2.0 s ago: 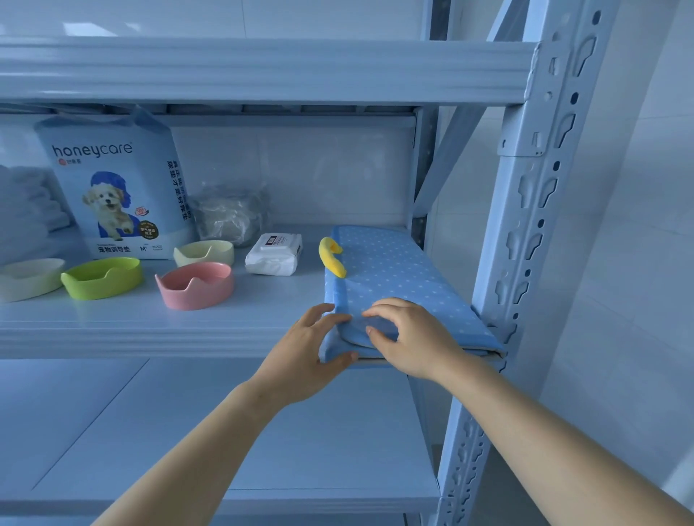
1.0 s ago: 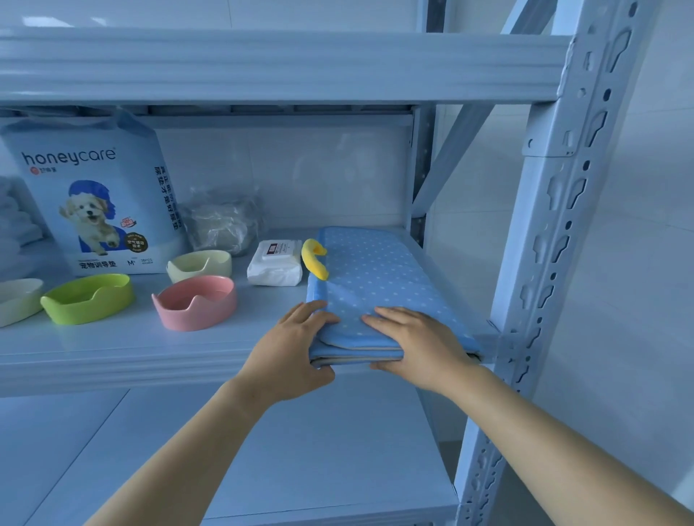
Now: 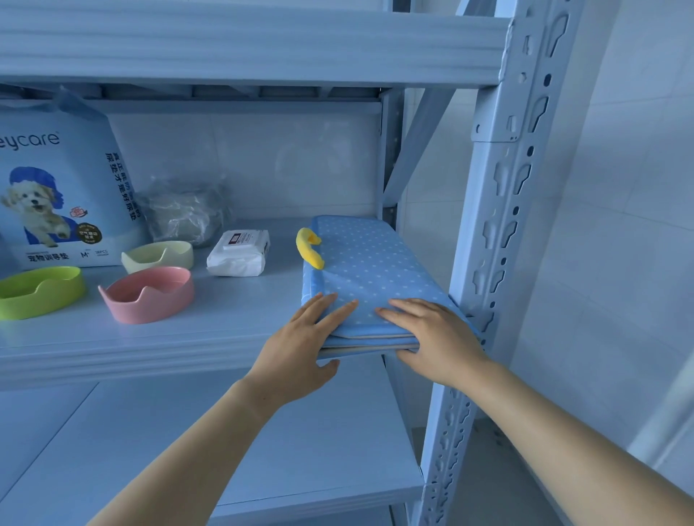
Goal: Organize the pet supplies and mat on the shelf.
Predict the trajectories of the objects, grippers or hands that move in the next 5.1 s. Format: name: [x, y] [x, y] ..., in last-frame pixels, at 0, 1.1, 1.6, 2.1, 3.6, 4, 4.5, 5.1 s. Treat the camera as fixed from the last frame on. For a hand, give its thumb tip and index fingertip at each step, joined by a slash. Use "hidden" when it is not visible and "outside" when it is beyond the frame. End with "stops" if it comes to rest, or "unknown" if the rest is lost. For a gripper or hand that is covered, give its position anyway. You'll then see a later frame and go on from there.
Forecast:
folded blue dotted mat with yellow banana: [371, 278] [389, 269] stops
white wet wipes pack: [239, 253] [239, 253] [239, 253] [239, 253] [253, 235] [252, 234] [256, 228] [267, 218]
left hand: [338, 354]/[356, 297] [262, 325]/[264, 291] [92, 303]/[112, 291] [123, 244]/[139, 237] [238, 242]/[249, 233] [230, 237]/[242, 227] [227, 212]/[242, 203] [231, 203]/[240, 191]
right hand: [395, 345]/[375, 303] [277, 322]/[275, 302] [134, 301]/[124, 284] [169, 239]/[169, 231] [253, 237]/[260, 232] [261, 247]/[253, 232] [269, 236]/[263, 226] [276, 234]/[270, 215]

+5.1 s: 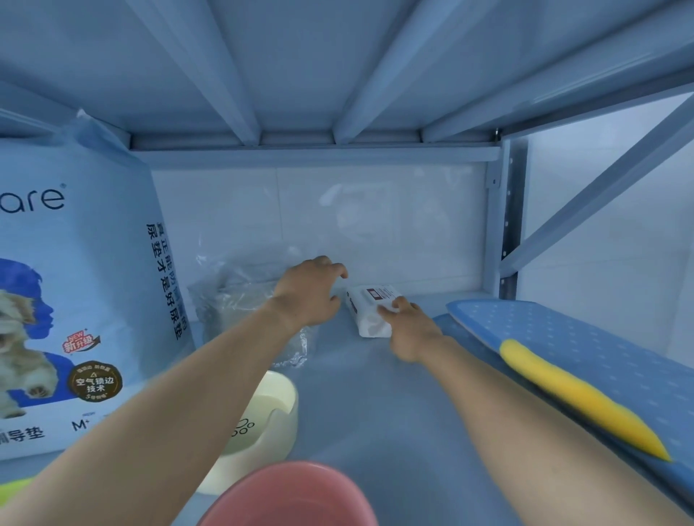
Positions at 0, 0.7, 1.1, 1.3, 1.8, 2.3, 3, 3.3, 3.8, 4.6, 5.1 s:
left hand: [337, 293]/[346, 272] [329, 297]/[335, 278] [335, 299]/[344, 278] [333, 299]/[342, 277] [247, 330]/[254, 297] outside unknown
right hand: [397, 335]/[378, 304] [399, 338]/[382, 309] [397, 340]/[381, 315] [394, 332]/[381, 313] [282, 345]/[272, 317] outside unknown

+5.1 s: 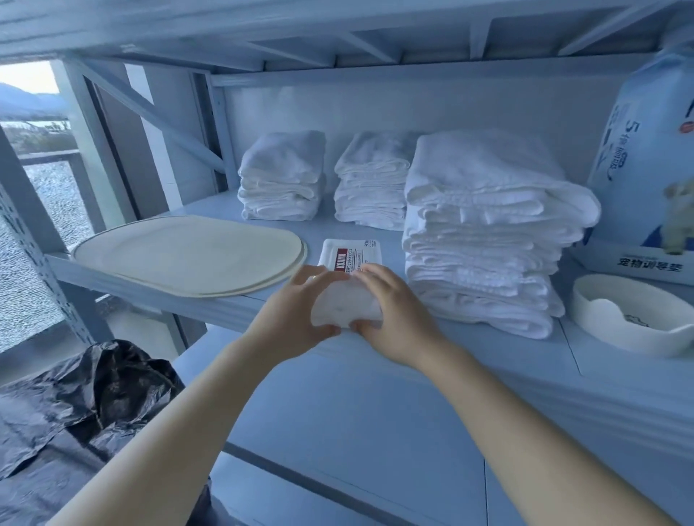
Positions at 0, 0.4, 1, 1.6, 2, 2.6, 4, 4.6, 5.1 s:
white wet wipes pack: [347, 282] [359, 297] [444, 353] outside outside outside outside outside outside
left hand: [341, 329]/[347, 273] [345, 339]/[358, 285] [427, 402]/[465, 343] outside outside outside outside outside outside
right hand: [349, 320]/[352, 267] [365, 343]/[365, 282] [461, 394]/[457, 326] outside outside outside outside outside outside

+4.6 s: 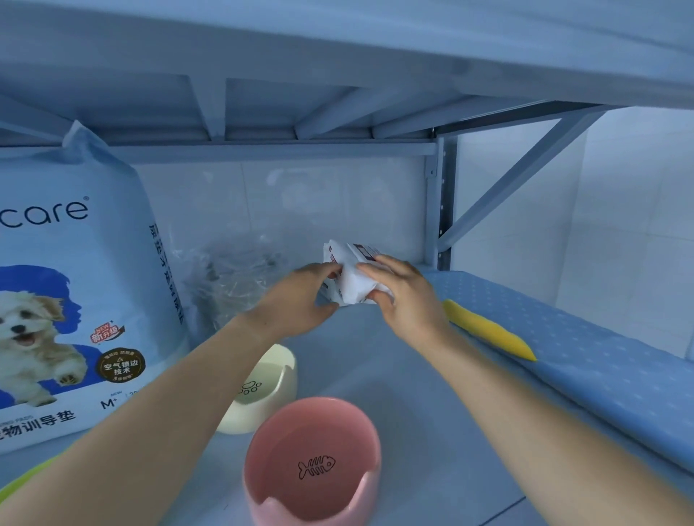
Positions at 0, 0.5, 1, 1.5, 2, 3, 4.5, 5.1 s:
white wet wipes pack: [355, 272] [349, 258] [341, 264] [342, 264] [329, 263] [339, 259] [354, 262] [354, 262]
clear plastic bag of supplies: [239, 284] [239, 284] [239, 284] [239, 284] [239, 284] [250, 289] [294, 283] [299, 280]
left hand: [334, 302]/[344, 268] [317, 268]/[337, 258] [296, 276]/[310, 252] [286, 281]/[290, 252] [289, 285]/[290, 252] [285, 287]/[273, 262] [291, 293]/[292, 262] [285, 303]/[292, 260]
right hand: [373, 290]/[361, 264] [360, 273]/[346, 254] [352, 284]/[335, 268] [350, 286]/[344, 260] [342, 275]/[342, 261] [342, 276]/[340, 259] [302, 283]/[301, 264] [317, 285]/[308, 257]

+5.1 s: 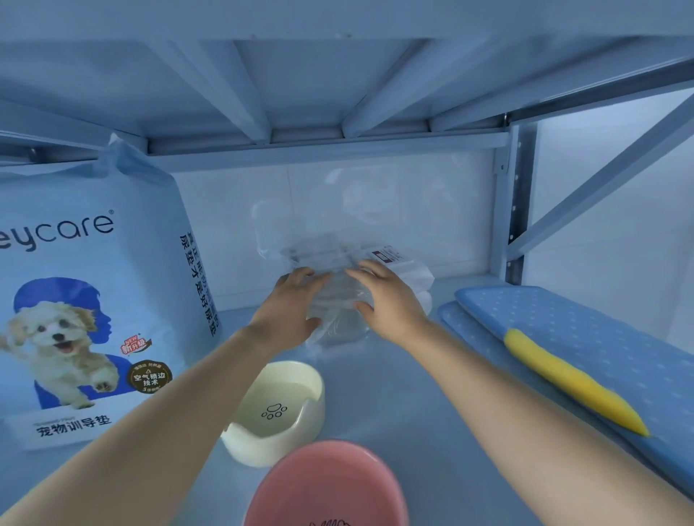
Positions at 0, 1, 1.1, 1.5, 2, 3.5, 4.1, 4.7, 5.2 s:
pink pet bowl: [326, 490] [326, 490] [326, 490] [326, 490] [367, 455] [409, 347] [421, 344] [429, 347] [429, 346]
cream pet bowl: [274, 412] [274, 412] [274, 412] [274, 412] [274, 412] [274, 412] [274, 412] [280, 408] [340, 379]
left hand: [320, 319]/[329, 272] [306, 463]/[320, 425] [311, 478]/[324, 445] outside outside [406, 403]/[408, 346] [386, 401]/[405, 345] [296, 425]/[301, 419] [354, 394]/[364, 402]
right hand: [356, 300]/[347, 268] [354, 429]/[333, 426] [353, 448]/[333, 444] outside outside [437, 372]/[432, 366] [437, 365]/[430, 349] [411, 394]/[409, 342] [424, 381]/[424, 332]

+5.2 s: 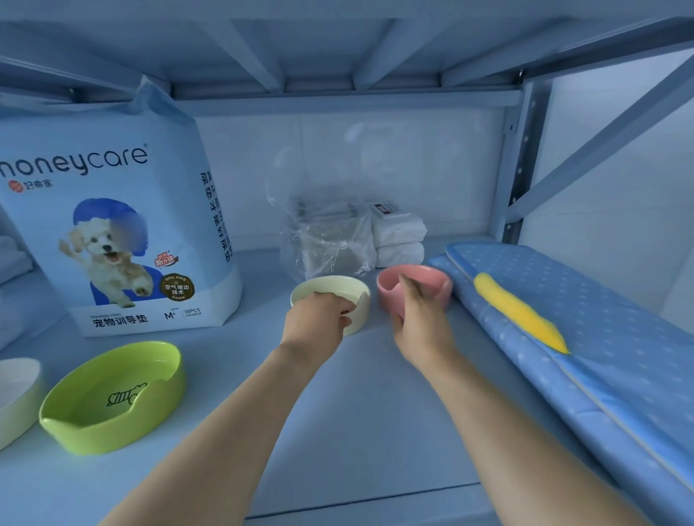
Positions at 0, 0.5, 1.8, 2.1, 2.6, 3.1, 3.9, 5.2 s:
cream pet bowl: [331, 304] [342, 297] [347, 300] stops
lime green pet bowl: [114, 396] [114, 396] [114, 396] [114, 396] [116, 393] [139, 392] [298, 286] [412, 264]
white pet bowl: [17, 399] [17, 399] [17, 399] [17, 399] [62, 390] [93, 385] [233, 301] [338, 274]
left hand: [340, 313]/[347, 321] [353, 310]/[361, 295] [221, 337]/[225, 300] [70, 394]/[83, 360] outside outside [188, 336]/[182, 334] [359, 266]/[352, 265]
right hand: [399, 309]/[404, 270] [412, 306]/[408, 282] [271, 334]/[266, 303] [84, 400]/[89, 365] [43, 444]/[74, 418] [97, 459]/[109, 430] [290, 325]/[292, 305] [419, 285]/[408, 267]

